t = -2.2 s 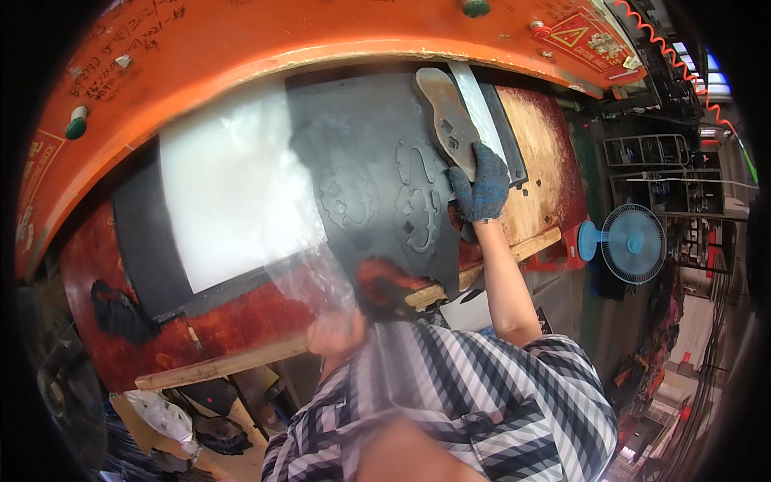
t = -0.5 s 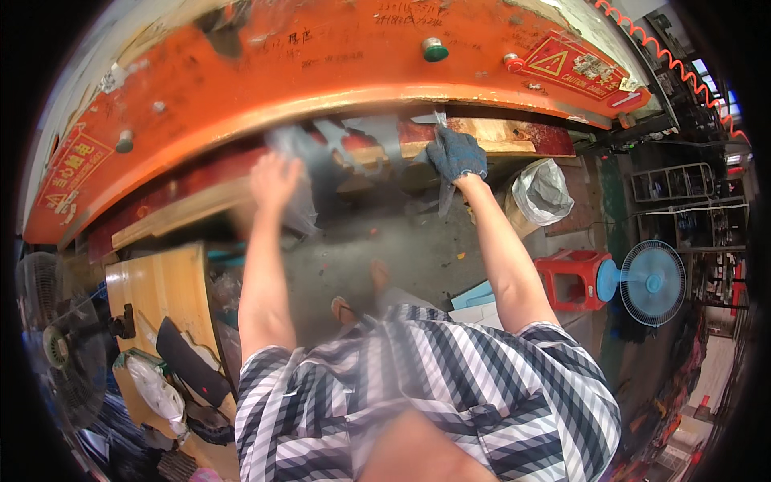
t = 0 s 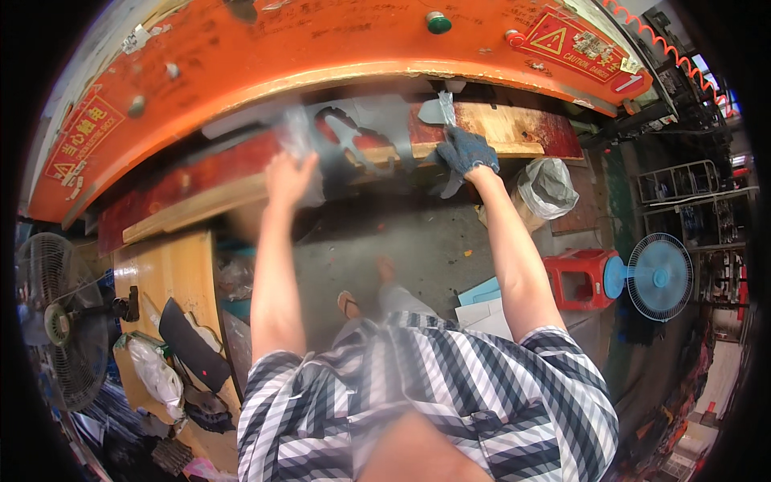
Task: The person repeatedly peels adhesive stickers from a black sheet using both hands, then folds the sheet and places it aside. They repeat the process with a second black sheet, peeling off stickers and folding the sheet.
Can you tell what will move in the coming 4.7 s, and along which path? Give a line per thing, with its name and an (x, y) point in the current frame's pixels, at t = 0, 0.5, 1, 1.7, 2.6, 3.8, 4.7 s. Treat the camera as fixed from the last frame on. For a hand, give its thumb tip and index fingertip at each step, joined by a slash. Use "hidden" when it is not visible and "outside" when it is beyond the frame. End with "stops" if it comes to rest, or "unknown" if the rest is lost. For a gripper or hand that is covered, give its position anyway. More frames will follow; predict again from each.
sole-shaped metal cutting die: hidden (433, 96) (457, 126) (535, 197) (525, 202) stops
black rubber sheet with cutouts: (367, 124) (367, 124) (367, 124) (367, 124) (387, 159) (375, 156) (363, 166)
red wooden sliding board: (253, 163) (265, 225) (283, 283) (263, 280) stops
clear plastic film: (301, 145) (301, 145) (301, 145) (301, 245) (270, 267) stops
black rubber cutout piece: (405, 149) (405, 149) (405, 149) (405, 149) (531, 132) hidden hidden
black rubber cutout piece: hidden hidden (441, 145) (441, 145) (441, 145) (439, 147) (526, 148)
left hand: (314, 157)/(296, 161) (336, 223)/(318, 228) (344, 291)/(331, 296) (346, 284)/(324, 261) (366, 228)/(372, 231) (436, 193)/(419, 181) (339, 258)/(331, 237)
right hand: (441, 146)/(450, 132) (462, 147)/(483, 135) (449, 119)/(464, 107) (524, 200)/(540, 188) (499, 157)/(496, 142) (449, 166)/(446, 151) (536, 134)/(529, 122)

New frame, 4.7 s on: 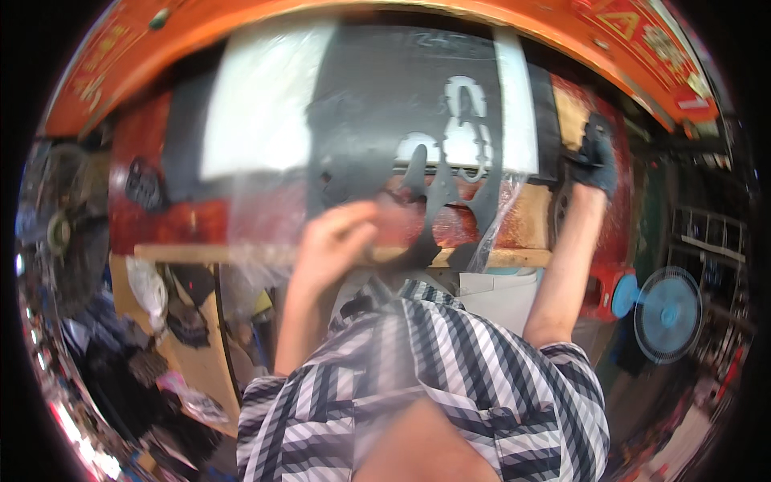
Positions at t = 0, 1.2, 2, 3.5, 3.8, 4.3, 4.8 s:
sole-shaped metal cutting die: (560, 207) (560, 207) hidden (596, 224) (607, 214) (468, 141) (468, 133)
black rubber sheet with cutouts: (404, 127) (441, 108) (451, 159) stops
clear plastic film: (267, 217) (333, 200) (308, 237) (360, 207) (354, 212) (356, 235) (356, 235)
black rubber cutout piece: (584, 145) (613, 164) (223, 124) hidden hidden hidden hidden
left hand: (361, 221)/(357, 197) (338, 166)/(346, 165) (337, 268)/(326, 244) (364, 210)/(351, 189) (380, 191)/(369, 169) (353, 171)/(355, 157) (370, 171)/(359, 152)
right hand: (599, 135)/(594, 119) (629, 170)/(630, 159) (189, 120)/(199, 109) (583, 232)/(606, 216) (604, 213)/(605, 198) (445, 149)/(471, 126) (434, 157)/(468, 130)

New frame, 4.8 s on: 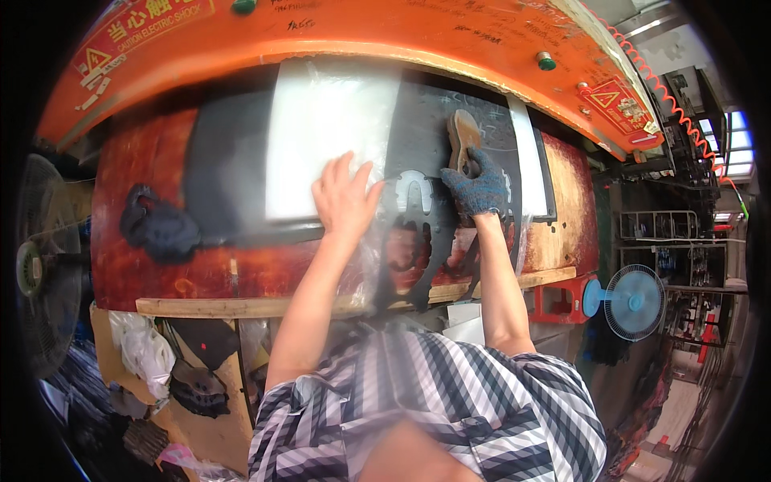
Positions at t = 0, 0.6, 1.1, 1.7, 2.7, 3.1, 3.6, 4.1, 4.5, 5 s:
sole-shaped metal cutting die: (464, 151) (430, 142) (438, 149) (432, 148) (431, 141) (468, 152) (476, 162) (469, 161) (462, 163) (462, 163)
black rubber sheet with cutouts: (443, 175) (443, 175) (443, 175) (443, 175) (443, 175) (443, 175) (443, 175) (443, 175) (439, 193) (445, 178)
clear plastic film: (364, 247) (364, 247) (364, 247) (364, 247) (364, 247) (364, 247) (364, 247) (364, 247) (364, 247) (387, 235)
left hand: (378, 185)/(367, 165) (378, 182)/(367, 163) (371, 182)/(365, 167) (393, 172)/(388, 148) (399, 136)/(395, 112) (395, 137)/(394, 123) (401, 137)/(402, 125) (404, 140)/(405, 127) (367, 173)/(367, 162) (404, 221)/(403, 209)
right hand: (442, 173)/(470, 149) (426, 169)/(437, 133) (463, 175)/(471, 154) (442, 195)/(466, 169) (435, 186)/(461, 149) (465, 157)/(476, 140) (452, 178)/(482, 165) (444, 170)/(470, 162) (521, 208)/(537, 212) (516, 188)/(519, 200)

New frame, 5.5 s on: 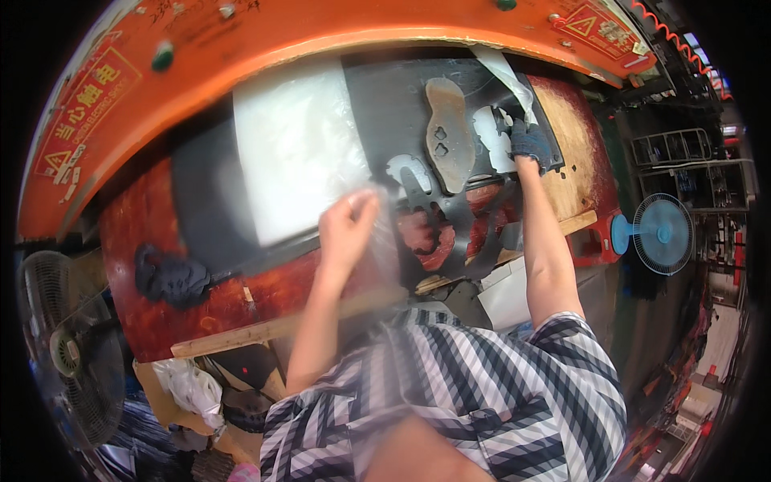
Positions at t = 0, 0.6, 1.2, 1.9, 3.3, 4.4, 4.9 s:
sole-shaped metal cutting die: (448, 135) (448, 135) (448, 135) (448, 135) (448, 135) (547, 201) (561, 232)
black rubber sheet with cutouts: (434, 157) (428, 150) (423, 150) (452, 269) (452, 269) (452, 269) (471, 251)
red wooden sliding board: (283, 287) (300, 284) (302, 267) (282, 226) (289, 278) (323, 327) (323, 327)
left hand: (372, 203)/(370, 195) (377, 291)/(373, 286) (362, 272)/(360, 273) (353, 266)/(334, 251) (363, 299)/(346, 288) (428, 314)/(423, 298) (459, 255)/(458, 248)
right hand: (510, 128)/(519, 132) (484, 161)/(500, 163) (473, 120)/(483, 124) (539, 154)/(535, 150) (495, 224)/(499, 208) (533, 210)/(550, 187) (503, 236)/(501, 217)

